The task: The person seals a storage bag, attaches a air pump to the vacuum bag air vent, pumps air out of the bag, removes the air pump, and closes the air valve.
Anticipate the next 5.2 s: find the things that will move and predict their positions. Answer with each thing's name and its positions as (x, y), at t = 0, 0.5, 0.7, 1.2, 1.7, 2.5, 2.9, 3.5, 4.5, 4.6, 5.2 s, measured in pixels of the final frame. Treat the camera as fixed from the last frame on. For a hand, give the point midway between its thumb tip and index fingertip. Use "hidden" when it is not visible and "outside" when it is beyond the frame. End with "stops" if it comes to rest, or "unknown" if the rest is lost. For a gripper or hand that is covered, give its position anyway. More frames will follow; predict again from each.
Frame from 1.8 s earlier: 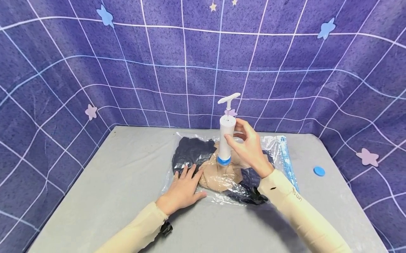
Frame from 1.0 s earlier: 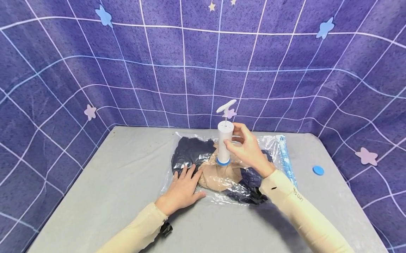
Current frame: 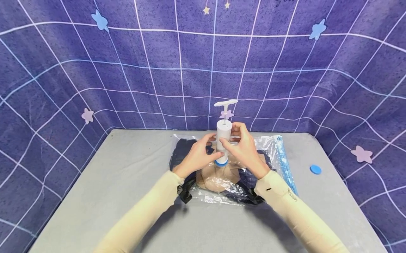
right hand: (221, 133) (222, 132) (223, 128) (227, 107) (222, 121) (219, 126) (219, 133) (223, 133) (220, 134) (220, 135) (223, 133)

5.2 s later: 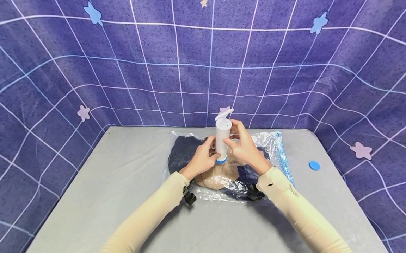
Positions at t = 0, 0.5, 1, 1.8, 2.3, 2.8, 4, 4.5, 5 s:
left hand: (216, 145) (218, 147) (218, 146) (217, 145) (215, 144) (215, 146) (207, 144) (218, 145) (214, 141)

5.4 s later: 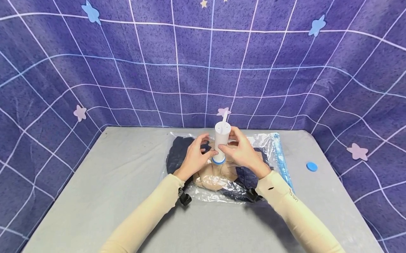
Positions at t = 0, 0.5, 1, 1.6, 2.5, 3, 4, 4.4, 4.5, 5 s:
left hand: (210, 143) (214, 149) (215, 149) (203, 164) (215, 143) (220, 140) stops
right hand: (217, 137) (215, 138) (219, 142) (219, 142) (218, 142) (221, 115) (220, 100) (231, 57) (228, 62) (216, 121)

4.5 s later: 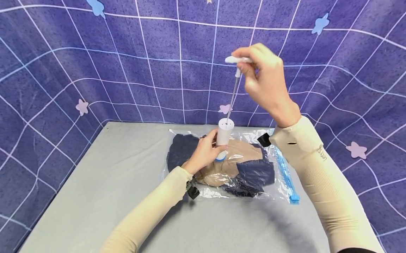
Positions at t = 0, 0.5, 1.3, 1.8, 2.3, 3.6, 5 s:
right hand: (233, 58) (219, 117) (228, 79) (219, 120) (232, 63) (224, 75) (223, 82)

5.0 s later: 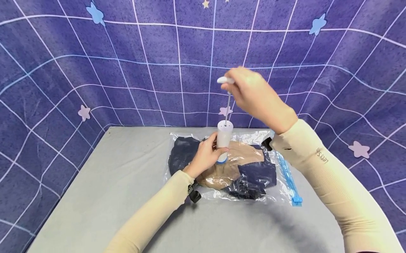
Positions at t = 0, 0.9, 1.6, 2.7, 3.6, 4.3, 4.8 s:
right hand: (221, 85) (217, 116) (221, 107) (222, 87) (225, 83) (217, 125) (219, 97)

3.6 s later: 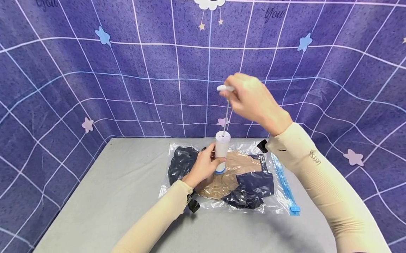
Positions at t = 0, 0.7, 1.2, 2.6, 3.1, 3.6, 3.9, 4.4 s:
right hand: (219, 95) (213, 133) (215, 108) (213, 130) (214, 120) (212, 121) (208, 133) (208, 132)

